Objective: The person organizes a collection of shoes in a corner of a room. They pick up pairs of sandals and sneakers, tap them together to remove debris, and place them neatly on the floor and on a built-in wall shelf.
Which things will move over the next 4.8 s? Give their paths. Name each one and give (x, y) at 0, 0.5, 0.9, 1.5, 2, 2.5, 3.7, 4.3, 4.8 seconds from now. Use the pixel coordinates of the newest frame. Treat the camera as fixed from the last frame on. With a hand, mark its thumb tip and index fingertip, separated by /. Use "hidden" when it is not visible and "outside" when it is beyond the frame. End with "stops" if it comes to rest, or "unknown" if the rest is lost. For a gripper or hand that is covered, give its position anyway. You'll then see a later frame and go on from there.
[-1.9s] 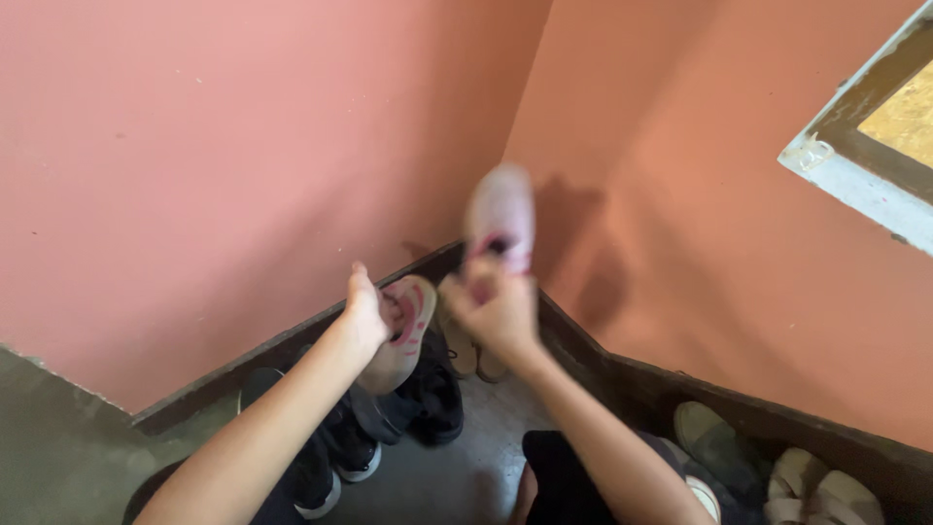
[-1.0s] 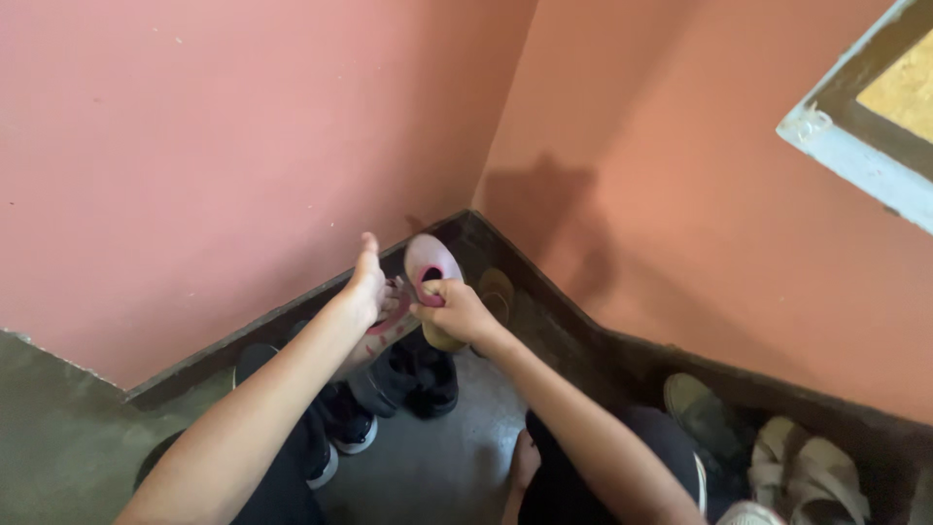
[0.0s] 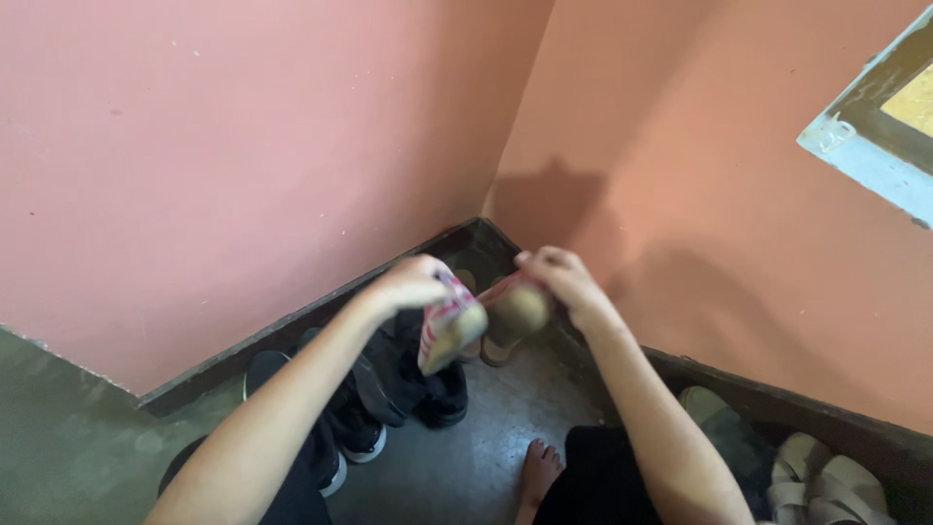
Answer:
small pink sneaker: (449, 324) (457, 268) (384, 247) (421, 267) (425, 285) (357, 231) (428, 298) (417, 300) (431, 266)
small pink sneaker: (515, 309) (497, 291) (576, 284) (533, 261) (467, 254) (546, 244) (497, 251) (462, 277) (478, 245)
left hand: (459, 290)/(456, 287) (445, 247)/(450, 248) (356, 207)/(363, 221) (418, 230)/(423, 242) (420, 251)/(430, 260) (339, 201)/(359, 201) (424, 259)/(427, 267) (408, 258)/(407, 270) (401, 229)/(425, 259)
right hand: (524, 258)/(527, 272) (529, 262)/(512, 264) (621, 245)/(596, 264) (547, 242)/(532, 241) (474, 267)/(460, 266) (543, 232)/(541, 222) (499, 247)/(499, 245) (463, 260)/(462, 264) (487, 266)/(490, 267)

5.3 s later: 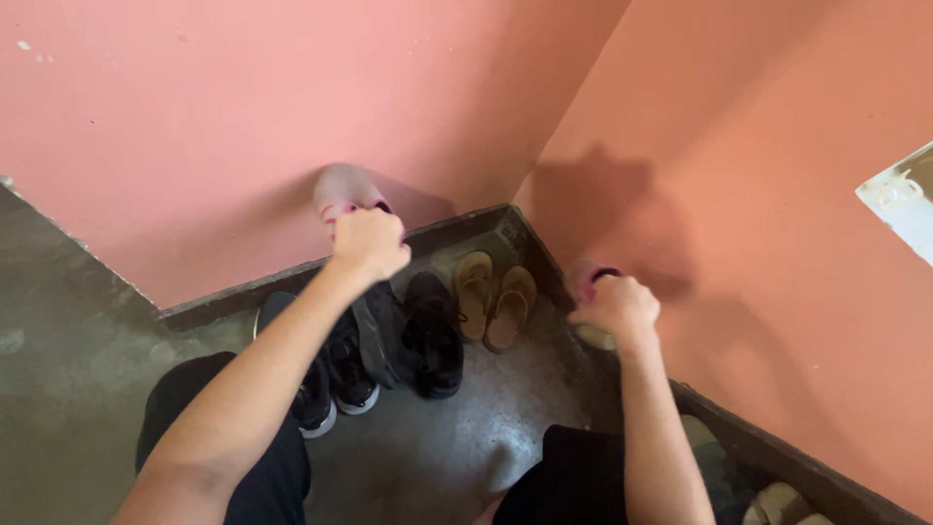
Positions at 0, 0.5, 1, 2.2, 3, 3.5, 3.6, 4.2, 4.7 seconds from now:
small pink sneaker: (347, 197) (394, 287) (438, 369) hidden hidden hidden (440, 289) stops
small pink sneaker: (593, 299) (511, 361) (452, 424) (494, 323) stops
left hand: (402, 249)/(387, 247) (447, 361)/(444, 353) (467, 373)/(467, 361) (457, 233)/(464, 235) (493, 231)/(515, 224) (475, 242)/(495, 238) (493, 233)/(519, 228) (507, 242)/(517, 197) (469, 228)/(515, 231)
right hand: (574, 319)/(599, 303) (493, 358)/(502, 343) (469, 411)/(461, 389) (581, 282)/(621, 227) (470, 280)/(479, 237) (496, 297)/(492, 234) (476, 293)/(494, 238) (503, 268)/(498, 230) (479, 276)/(468, 234)

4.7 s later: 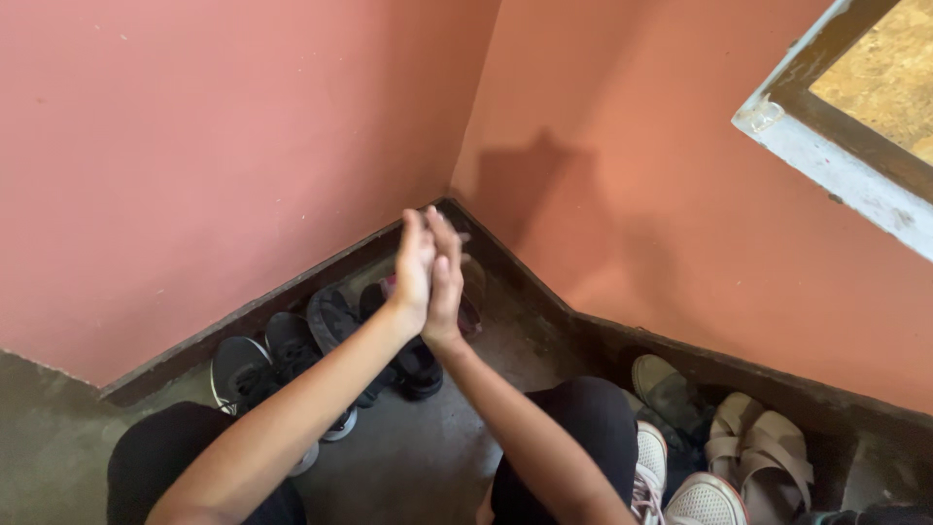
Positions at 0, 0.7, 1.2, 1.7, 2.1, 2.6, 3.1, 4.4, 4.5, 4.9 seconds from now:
left hand: (406, 213)/(454, 208) (409, 287)/(407, 264) (400, 326)/(409, 323) (341, 227)/(359, 233) (352, 207)/(366, 238) (477, 270)/(483, 281) (649, 341)/(658, 357) outside outside outside
right hand: (425, 257)/(407, 219) (406, 274)/(417, 262) (405, 364)/(398, 346) (394, 293)/(390, 271) (379, 235)/(367, 244) (491, 330)/(490, 302) (740, 444)/(740, 409) unknown

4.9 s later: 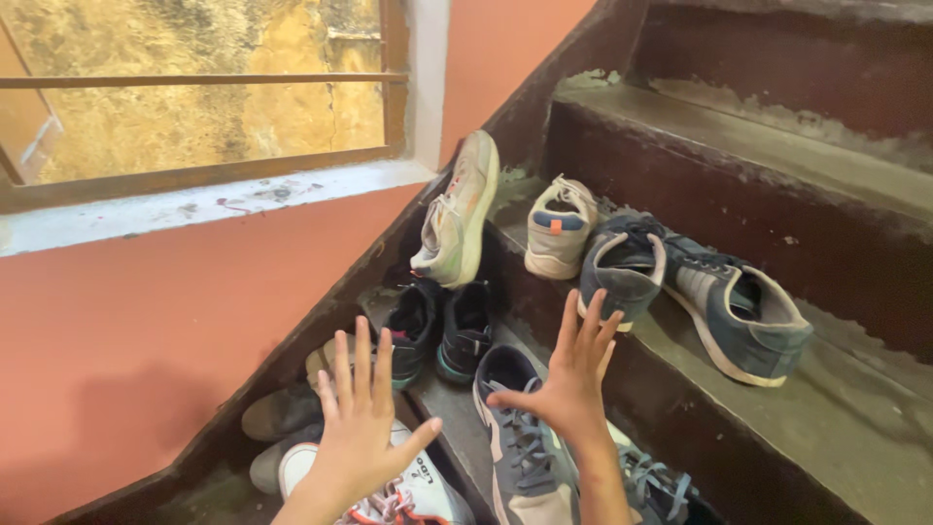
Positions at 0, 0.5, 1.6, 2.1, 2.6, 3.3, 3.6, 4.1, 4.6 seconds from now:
left hand: (439, 426)/(383, 329) (403, 477)/(358, 388) outside unknown
right hand: (487, 401)/(580, 290) (460, 455)/(506, 322) outside unknown

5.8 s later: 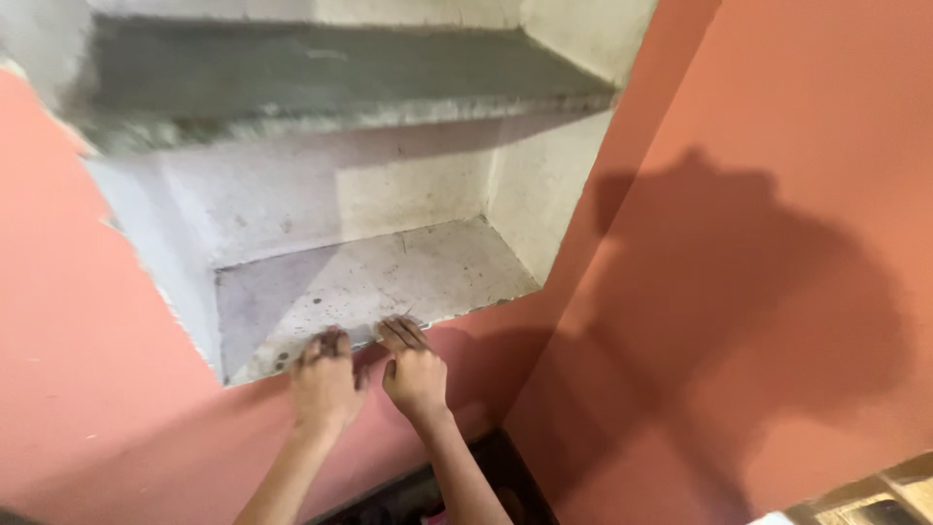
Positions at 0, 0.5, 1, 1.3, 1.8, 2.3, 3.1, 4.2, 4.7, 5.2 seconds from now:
left hand: (360, 372)/(336, 337) (361, 431)/(340, 364) (364, 294)/(390, 222) (373, 188)/(357, 60) (277, 123)/(200, 87) (193, 105)/outside (219, 144)/(114, 96) (293, 129)/(252, 94) (325, 233)/(319, 182) (274, 151)/(241, 116)
right hand: (402, 361)/(384, 325) (368, 435)/(379, 338) (378, 283)/(424, 213) (352, 125)/(414, 27) (282, 133)/(298, 93) (202, 109)/(199, 87) (380, 77)/(373, 63) (403, 116)/(429, 86) (366, 176)/(366, 189) (294, 146)/(283, 110)

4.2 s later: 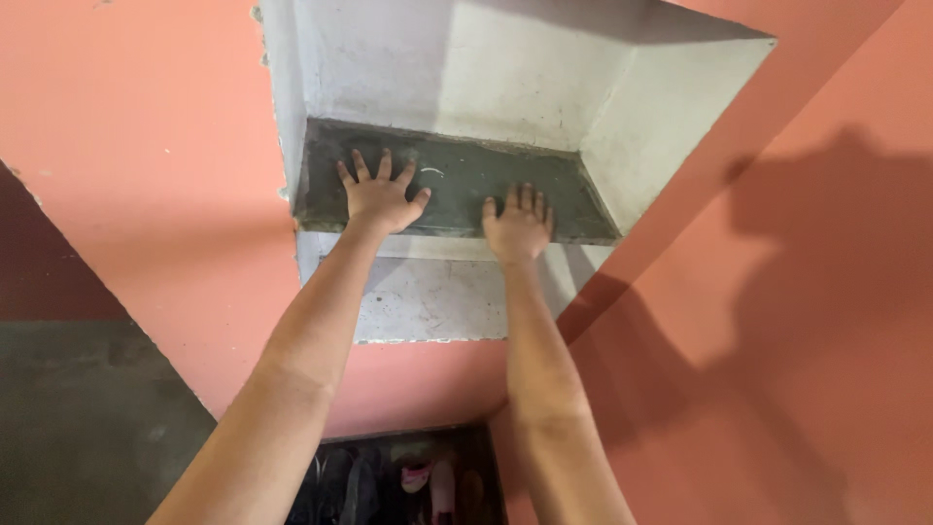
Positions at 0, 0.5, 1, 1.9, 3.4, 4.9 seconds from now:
left hand: (427, 193)/(412, 161) (424, 267)/(431, 241) (411, 195)/(400, 164) (384, 177)/(368, 146) (374, 238)/(333, 202) outside
right hand: (491, 200)/(516, 182) (455, 241)/(452, 244) (423, 197)/(425, 170) (517, 186)/(523, 165) (569, 250)/(588, 233) outside

